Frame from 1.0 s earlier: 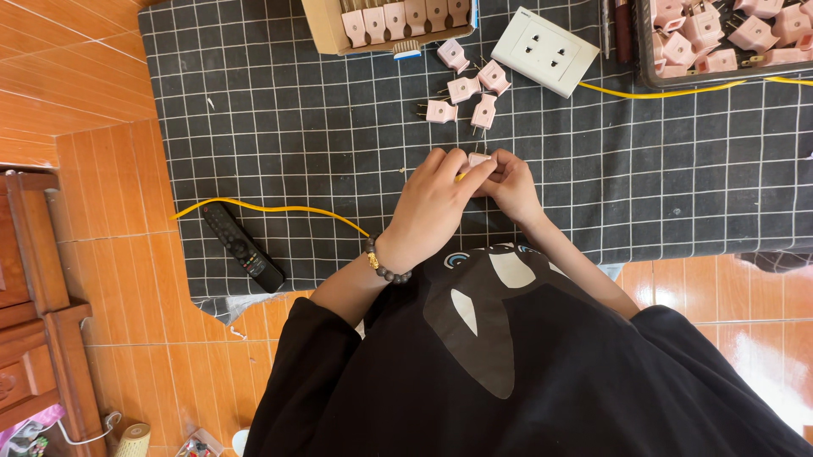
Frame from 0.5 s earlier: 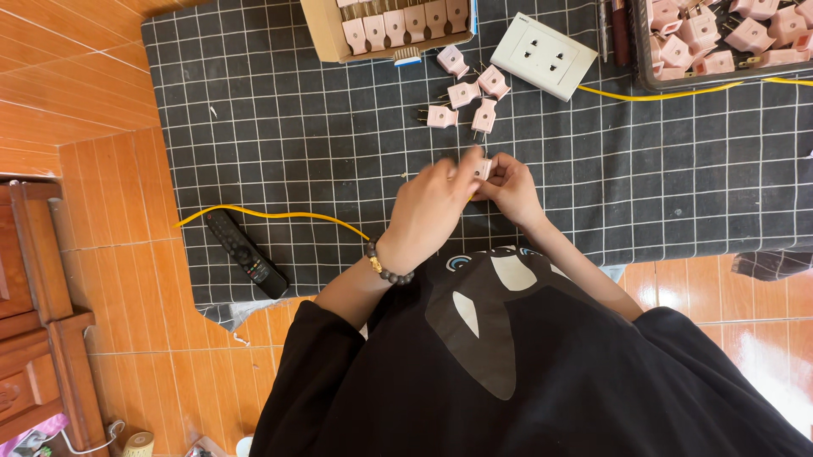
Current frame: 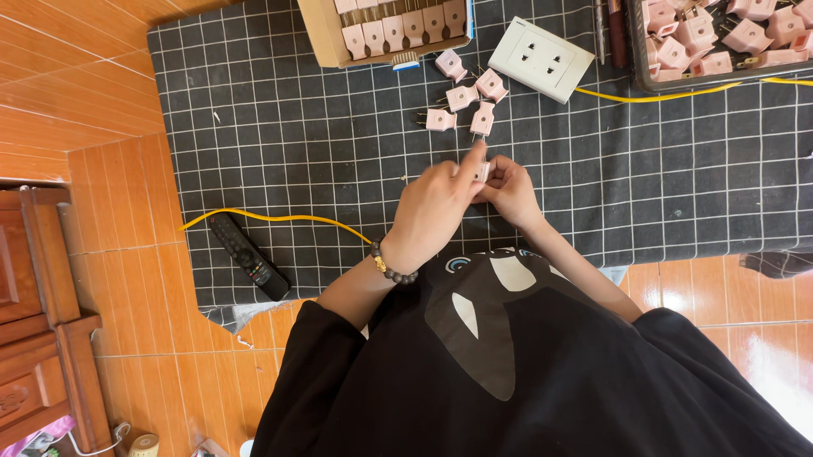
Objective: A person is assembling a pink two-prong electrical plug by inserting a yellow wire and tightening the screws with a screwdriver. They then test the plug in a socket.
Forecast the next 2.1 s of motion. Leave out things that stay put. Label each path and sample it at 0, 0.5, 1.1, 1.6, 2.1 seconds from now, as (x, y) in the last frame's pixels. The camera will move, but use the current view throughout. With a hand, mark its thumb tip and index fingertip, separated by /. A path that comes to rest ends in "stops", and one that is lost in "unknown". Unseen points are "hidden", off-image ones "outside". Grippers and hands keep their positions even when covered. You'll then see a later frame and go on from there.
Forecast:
pink two-prong plug with yellow wire: (481, 171) (477, 168) (478, 171) (477, 169) (496, 164)
yellow and black screwdriver: (460, 181) (460, 180) (450, 182) (393, 177) (398, 194)
left hand: (478, 185)/(480, 146) (468, 182)/(490, 163) (454, 185)/(475, 167) (382, 183)/(390, 160) (506, 220)/(499, 186)
right hand: (468, 183)/(478, 177) (470, 182)/(479, 177) (469, 184)/(478, 179) (464, 178)/(476, 177) (496, 156)/(493, 163)

